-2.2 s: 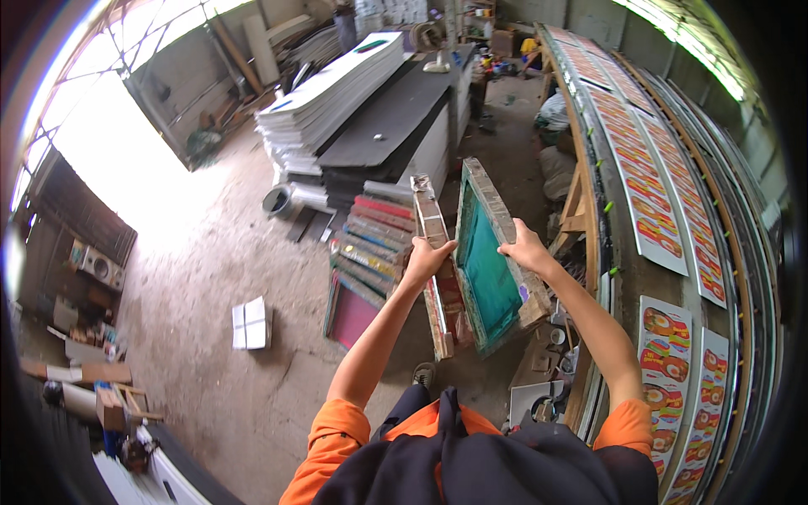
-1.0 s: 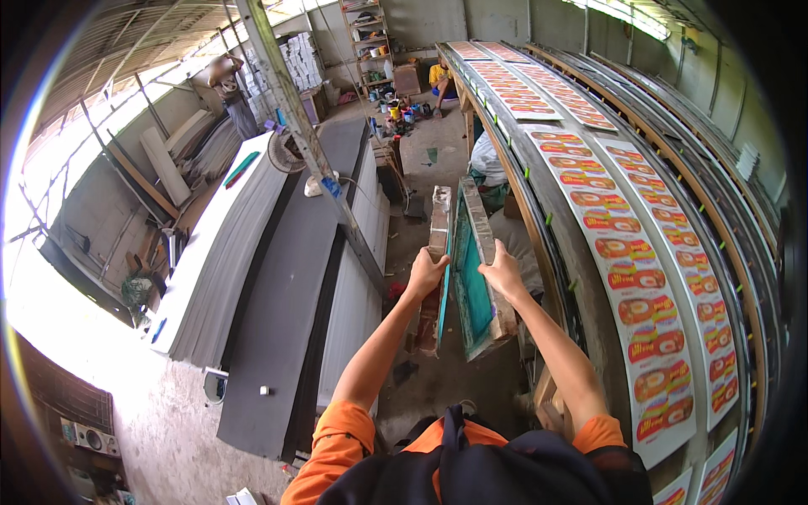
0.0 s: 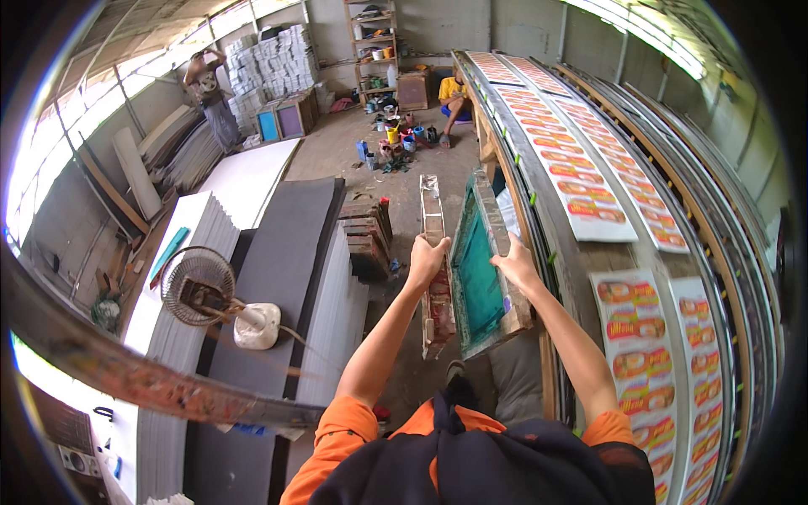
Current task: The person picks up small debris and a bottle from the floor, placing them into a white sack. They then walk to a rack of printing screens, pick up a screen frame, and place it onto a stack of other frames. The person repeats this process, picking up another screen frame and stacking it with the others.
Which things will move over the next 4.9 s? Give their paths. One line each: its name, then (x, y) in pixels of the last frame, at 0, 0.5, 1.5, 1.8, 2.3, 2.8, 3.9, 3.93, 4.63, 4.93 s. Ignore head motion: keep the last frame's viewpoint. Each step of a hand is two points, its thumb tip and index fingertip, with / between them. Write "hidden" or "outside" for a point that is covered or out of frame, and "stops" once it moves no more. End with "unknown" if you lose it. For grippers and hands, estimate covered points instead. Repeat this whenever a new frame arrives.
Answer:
red-stained wooden screen frame with light blue mesh: (436, 273) (423, 188) (381, 115) (356, 112) (317, 100) (301, 96) (309, 86) (310, 86) (320, 81) (321, 85)
wooden screen frame with teal mesh: (484, 269) (465, 172) (411, 100) (384, 94) (339, 86) (320, 82) stops
left hand: (449, 242)/(431, 242) (427, 162)/(414, 168) (381, 106)/(373, 112) (354, 102)/(348, 109) (318, 93)/(313, 99) (302, 89)/(298, 95) (309, 79)/(308, 83) (310, 79)/(310, 83) (319, 77)/(320, 82) (321, 81)/(321, 87)
right hand: (494, 262)/(513, 235) (471, 170)/(480, 155) (413, 98)/(416, 91) (387, 92)/(389, 86) (343, 83)/(343, 78) (323, 80)/(323, 77) (320, 73)/(321, 69) (320, 73)/(321, 69) (326, 76)/(324, 74) (327, 77)/(324, 76)

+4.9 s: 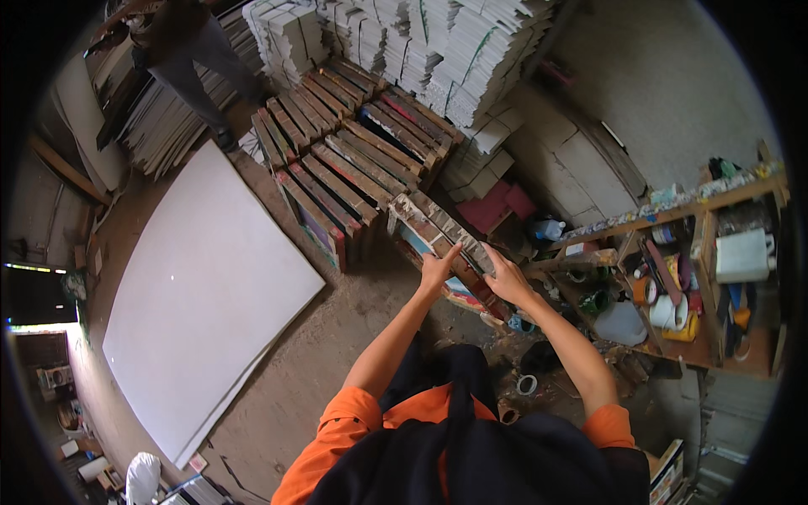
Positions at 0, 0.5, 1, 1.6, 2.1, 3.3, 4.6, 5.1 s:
red-stained wooden screen frame with light blue mesh: (444, 263) (439, 252) (443, 242) (429, 223) (425, 215) (433, 211) (427, 231) hidden
wooden screen frame with teal mesh: (462, 245) (449, 234) (438, 226) (428, 209) (424, 198) (421, 196) (421, 196) hidden
left hand: (456, 247)/(441, 253) (443, 236)/(429, 247) (429, 234)/(425, 243) (419, 213)/(417, 221) (412, 206)/(414, 215) (405, 240)/(389, 235) (404, 380)/(386, 398) (409, 447)/(413, 452)
right hand: (487, 275)/(486, 242) (482, 233)/(463, 215) (456, 217)/(438, 214) (446, 195)/(426, 195) (441, 186)/(427, 179) (456, 192)/(442, 187) (465, 259)/(452, 249) (348, 343)/(342, 337)

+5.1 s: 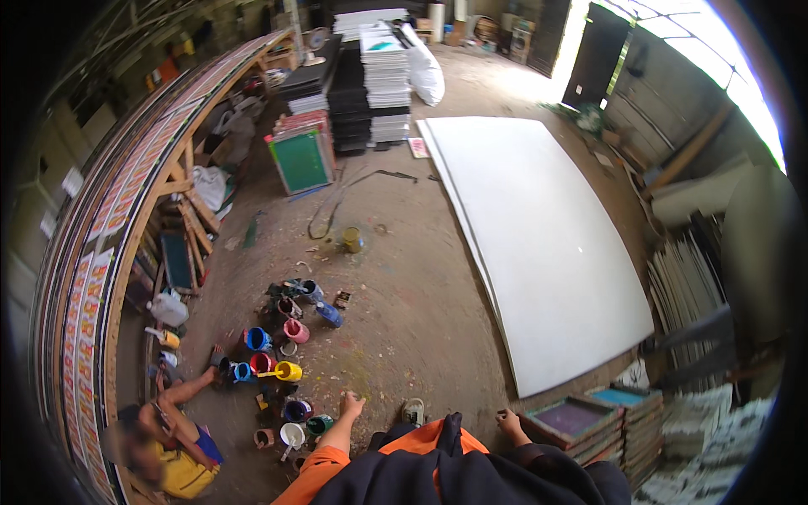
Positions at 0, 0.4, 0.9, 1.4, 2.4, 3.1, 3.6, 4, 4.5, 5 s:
left hand: (368, 400)/(355, 395) (376, 345)/(366, 345) (361, 282)/(353, 283) (346, 220)/(339, 225) (305, 203)/(303, 210) (241, 186)/(240, 192) (226, 164)/(225, 167) (230, 140)/(229, 142) (246, 119)/(245, 120) (244, 112)/(243, 113)
right hand: (496, 417)/(500, 413) (486, 352)/(488, 352) (455, 255)/(456, 256) (435, 202)/(435, 205) (332, 159)/(335, 162) (290, 161)/(292, 163) (255, 140)/(256, 143) (265, 139)/(266, 140) (279, 136)/(280, 137) (274, 106)/(276, 108)

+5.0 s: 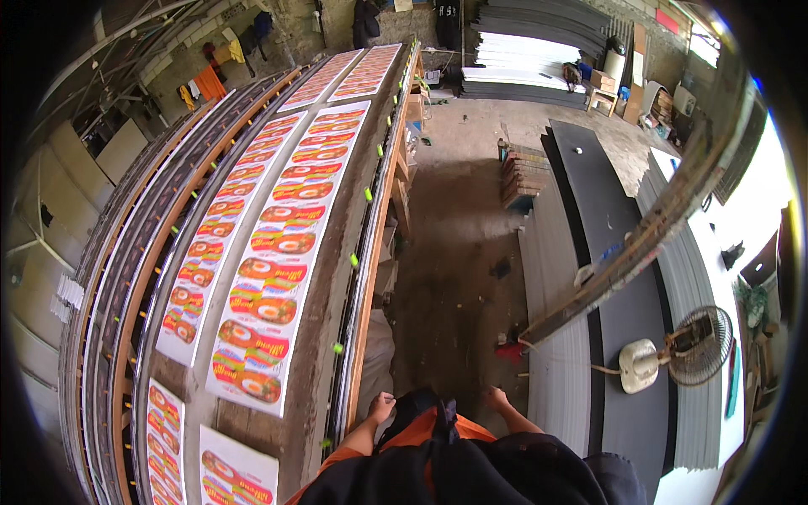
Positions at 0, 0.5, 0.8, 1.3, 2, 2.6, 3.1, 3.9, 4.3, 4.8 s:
wooden screen frame with pink mesh: hidden hidden hidden (520, 156) (520, 156) (520, 156) (520, 156) (522, 146) (516, 122) (504, 119)
dark wooden screen frame with green mesh: hidden hidden hidden (529, 156) (529, 156) (529, 156) (529, 156) (532, 138) (520, 114) (494, 88)
left hand: (398, 398)/(392, 395) (414, 284)/(409, 282) (425, 230)/(421, 229) (420, 177)/(417, 178) (465, 127)/(464, 127) (513, 128)/(515, 130) (522, 152)/(526, 156) (528, 133)/(528, 136) (525, 107)/(524, 112) (506, 103)/(512, 108)
right hand: (482, 393)/(485, 392) (497, 306)/(497, 306) (507, 291)/(508, 293) (497, 180)/(498, 184) (518, 164)/(519, 167) (527, 153)/(529, 156) (523, 158)/(533, 163) (525, 133)/(533, 139) (512, 109)/(520, 116) (487, 85)/(491, 87)

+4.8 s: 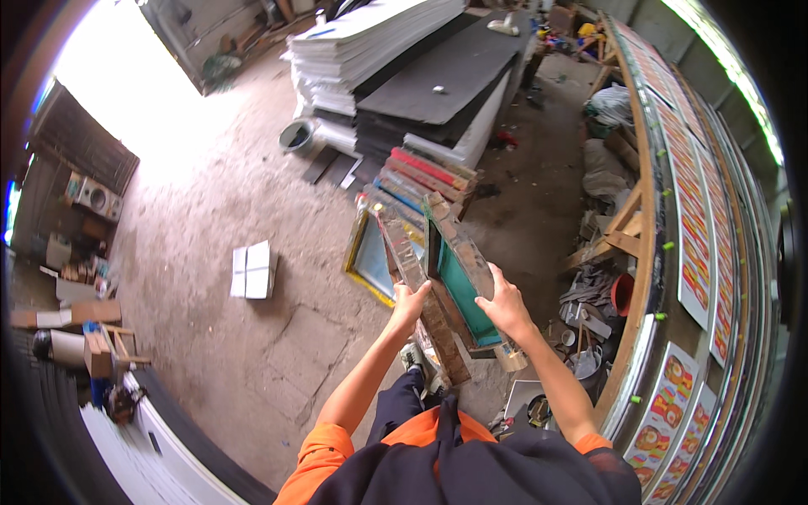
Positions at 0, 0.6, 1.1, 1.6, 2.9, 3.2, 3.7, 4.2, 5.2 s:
wooden screen frame with pink mesh: (418, 294) (520, 231) (560, 161) (568, 121) (589, 54) (588, 45) (581, 31) (562, 16) outside
dark wooden screen frame with green mesh: (467, 280) (578, 252) (607, 174) (617, 124) (611, 56) (609, 46) (599, 29) (582, 15) outside
left hand: (424, 280)/(408, 277) (552, 231)/(536, 210) (585, 155)/(570, 122) (588, 114)/(577, 93) (598, 46)/(593, 40) (596, 37)/(590, 32) (588, 24)/(581, 20) (569, 8)/(560, 5) outside
right hand: (480, 295)/(493, 260) (586, 258)/(610, 232) (619, 177)/(640, 165) (623, 129)/(640, 119) (615, 55)/(622, 50) (612, 45)/(618, 40) (602, 29)/(606, 24) (584, 14)/(584, 8) outside

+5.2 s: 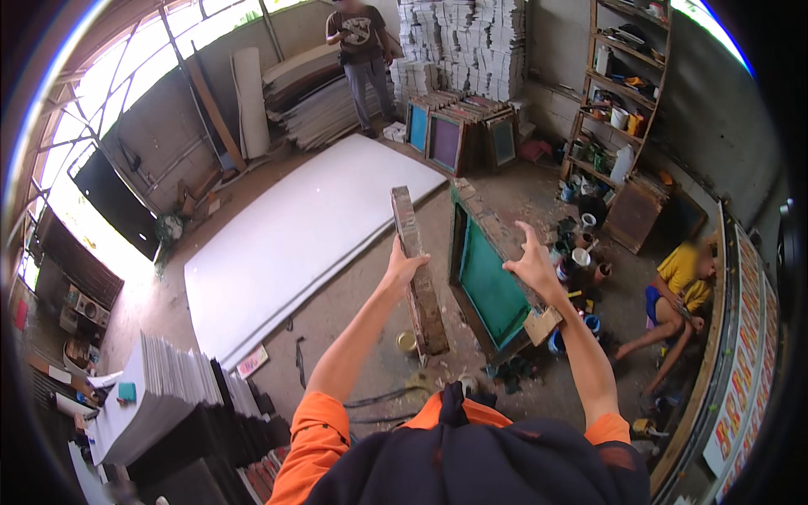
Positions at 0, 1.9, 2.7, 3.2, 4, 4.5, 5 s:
wooden screen frame with pink mesh: (418, 274) (483, 114) (498, 121) (509, 132) (510, 144) stops
dark wooden screen frame with green mesh: (494, 271) (508, 102) (508, 102) (513, 114) (511, 128) (509, 129) (504, 129)
left hand: (428, 258)/(409, 234) (486, 105)/(474, 104) (496, 113)/(489, 122) (505, 124)/(503, 138) (504, 138)/(506, 153) stops
right hand: (507, 262)/(521, 221) (512, 104)/(512, 92) (522, 103)/(515, 98) (526, 114)/(518, 110) (518, 127)/(510, 124) (514, 129)/(507, 127) (509, 130)/(502, 126)

